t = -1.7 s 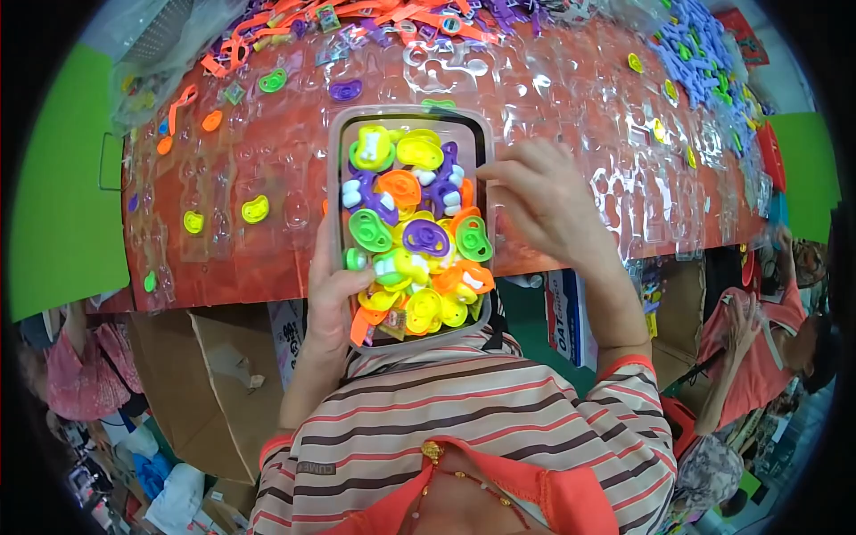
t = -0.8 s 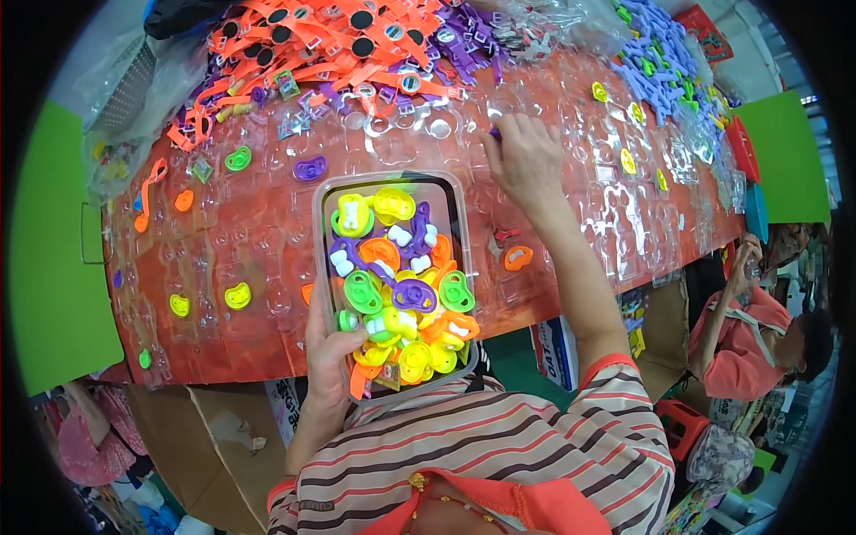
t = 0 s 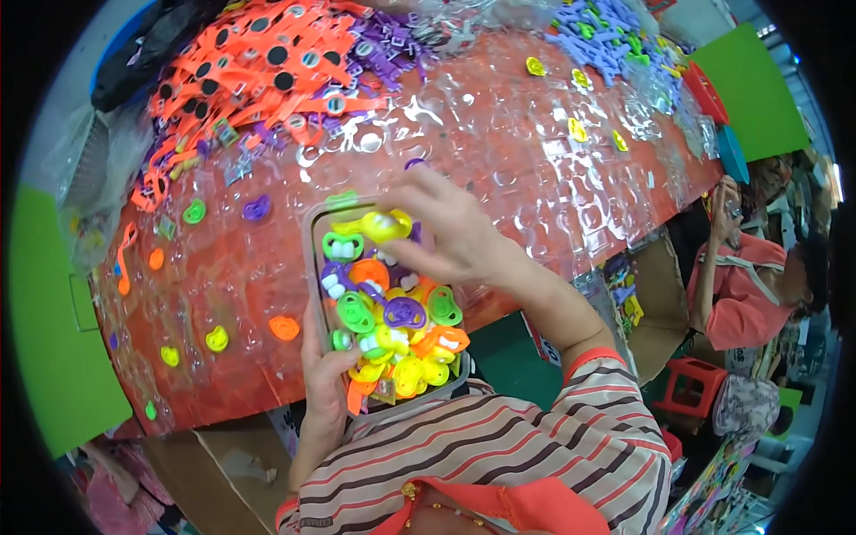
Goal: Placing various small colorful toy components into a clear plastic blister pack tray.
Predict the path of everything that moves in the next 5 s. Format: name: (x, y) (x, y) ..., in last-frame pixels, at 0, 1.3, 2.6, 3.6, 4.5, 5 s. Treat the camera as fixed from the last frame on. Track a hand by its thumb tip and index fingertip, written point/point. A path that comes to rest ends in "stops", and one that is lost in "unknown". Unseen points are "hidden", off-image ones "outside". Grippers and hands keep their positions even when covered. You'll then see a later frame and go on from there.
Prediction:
clear rectangular tub of toy pacifiers: (388, 305) (346, 294) (476, 239) (443, 193) (453, 188) (471, 193)
yellow toy pacifier: (383, 226) (466, 102) stops
green toy pacifier: (342, 246) (342, 246) (469, 170) (504, 58) stops
left hand: (355, 355)/(331, 283) (319, 353)/(285, 280) (441, 267)/(419, 203) (410, 226)/(387, 172) (417, 216)/(397, 163) (439, 223)/(414, 168)
right hand: (392, 239)/(386, 204) (475, 105)/(460, 84) (468, 183)/(456, 156) (493, 71)/(482, 57) (571, 67)/(572, 69) (500, 114)/(495, 103)

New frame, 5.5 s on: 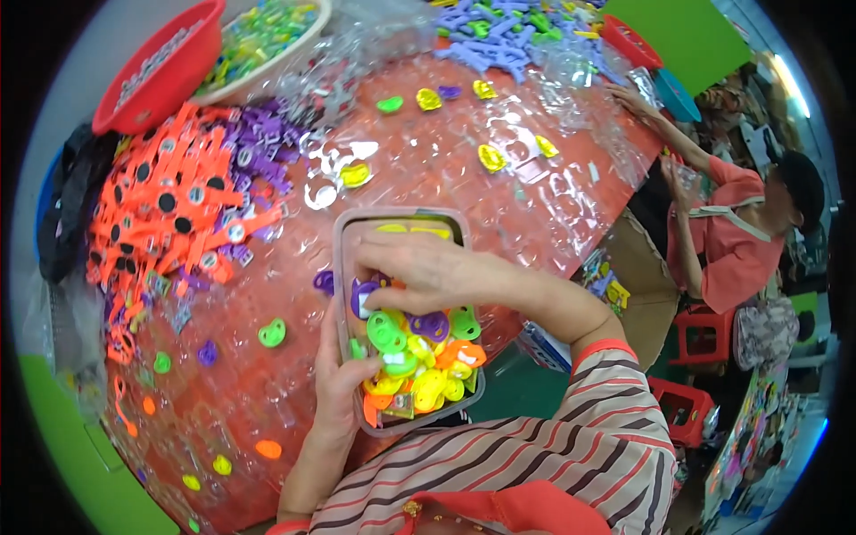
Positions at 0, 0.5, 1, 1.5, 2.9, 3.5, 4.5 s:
clear rectangular tub of toy pacifiers: (408, 321) (400, 309) (388, 325) (406, 334) (361, 335) (331, 366) (349, 379)
purple toy pacifier: (365, 297) (462, 165) (514, 154) stops
yellow toy pacifier: hidden hidden hidden (408, 253) (491, 179) (451, 173) (453, 167)
left hand: (376, 363)/(350, 292) (368, 355)/(342, 287) (358, 372)/(330, 303) (374, 382)/(341, 309) (331, 392)/(299, 324) (309, 423)/(274, 359) (328, 430)/(293, 365)
right hand: (369, 300)/(370, 274) (476, 163)/(459, 142) (536, 150)/(527, 137) (415, 267)/(415, 249) (485, 162)/(481, 162) (450, 174)/(457, 167) (422, 257)/(415, 251)

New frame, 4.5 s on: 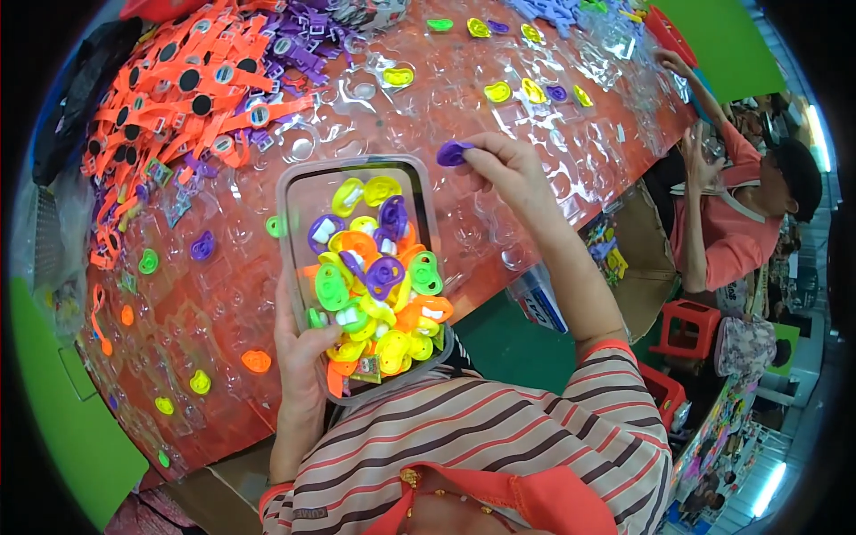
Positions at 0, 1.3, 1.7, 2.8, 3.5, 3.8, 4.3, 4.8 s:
clear rectangular tub of toy pacifiers: (366, 277) (392, 285) (395, 269) (431, 284) (414, 274) (408, 284) (416, 321) (386, 330)
purple toy pacifier: (392, 217) (427, 225) (603, 156) (604, 177) stops
yellow toy pacifier: (348, 197) (348, 197) (348, 197) (418, 205) (563, 180) (558, 184) stops
yellow toy pacifier: (381, 191) (381, 191) (381, 191) (381, 191) (381, 191) (381, 191) (415, 227) (499, 205)
purple toy pacifier: hidden hidden hidden hidden (458, 226) (458, 226) (441, 298) (534, 249)
left hand: (335, 333)/(302, 258) (357, 339)/(329, 258) (358, 324)/(330, 247) (393, 334)/(366, 252) (379, 321)/(353, 247) (373, 333)/(345, 257) (384, 382)/(349, 295) (358, 392)/(322, 314)
right hand: (466, 158)/(457, 152) (448, 239)/(442, 222) (607, 146)/(604, 142) (449, 229)/(434, 202) (564, 193)/(571, 185) (540, 213)/(545, 203) (451, 279)/(442, 260) (539, 253)/(541, 223)

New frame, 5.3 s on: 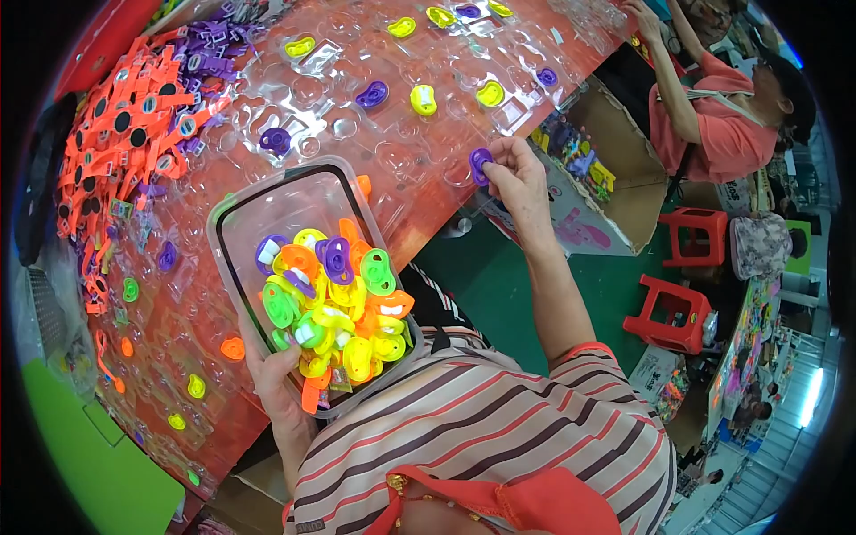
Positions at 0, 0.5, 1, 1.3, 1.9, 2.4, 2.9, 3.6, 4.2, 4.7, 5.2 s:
clear rectangular tub of toy pacifiers: (316, 285) (304, 294) (263, 303) (251, 310) (241, 341) (237, 402) (207, 425) (243, 463) (230, 479) (237, 464) (179, 409)
yellow toy pacifier: (423, 100) (423, 100) (424, 100) (426, 89) (440, 147) (339, 303) (328, 371) (263, 484) (231, 433) (208, 456) (116, 421)
purple toy pacifier: (480, 167) (458, 171) stops
left hand: (291, 350)/(253, 285) (284, 363)/(245, 297) (254, 386)/(219, 326) (243, 384)/(215, 333) (237, 412)/(213, 370) (234, 455)/(211, 423) (213, 476)/(202, 448) (252, 512)/(227, 483) (246, 519)/(225, 498) (247, 505)/(225, 482) (183, 448)/(162, 410)
right hand: (487, 163)/(484, 155) (483, 166)/(481, 155) (428, 114)/(440, 93) (420, 102)/(438, 79) (440, 164)/(436, 123) (352, 308)/(328, 281) (346, 374)/(328, 360) (281, 475)/(262, 473) (250, 420)/(229, 410) (199, 436)/(206, 429) (138, 411)/(125, 415)

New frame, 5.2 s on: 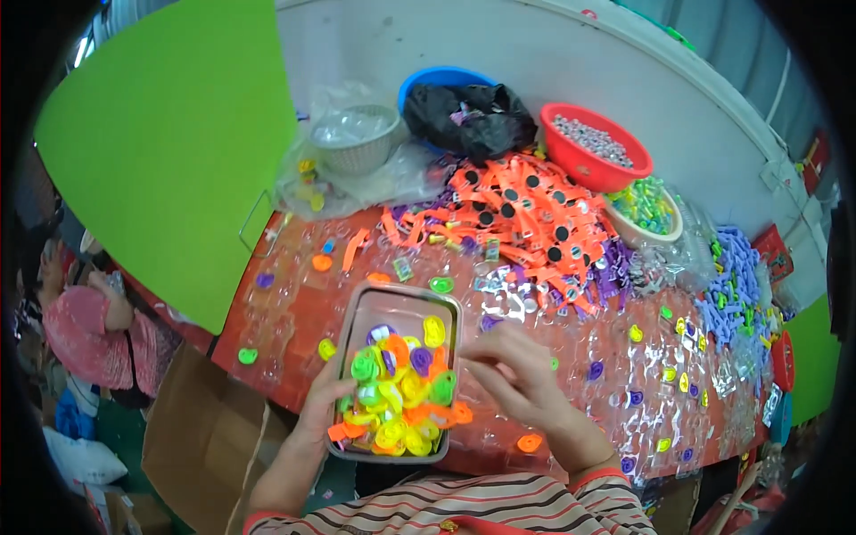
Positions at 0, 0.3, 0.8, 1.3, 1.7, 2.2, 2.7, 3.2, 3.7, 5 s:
clear rectangular tub of toy pacifiers: (396, 373) (446, 224) (453, 100) (427, 88) (446, 96) (464, 96) stops
red basin of beads: (595, 146) (595, 146) (595, 146) (595, 146) (595, 146) (608, 151) (609, 151) (621, 159) (616, 157) (604, 153)
left hand: (355, 381)/(364, 343) (394, 229)/(405, 211) (422, 87)/(423, 90) (421, 77)/(396, 81) (427, 83)/(415, 84) (569, 161)/(583, 129) (600, 154)/(601, 148) (631, 190)/(635, 185) (590, 166)/(599, 149) (598, 257)/(551, 231)
right hand: (477, 370)/(470, 355) (644, 444)/(685, 427) (606, 382)/(605, 362) (590, 312)/(588, 298) (597, 293)/(597, 286) (598, 265)/(599, 250) (611, 251)/(617, 232) (641, 204)/(652, 184) (623, 182)/(627, 173) (603, 171)/(609, 162)

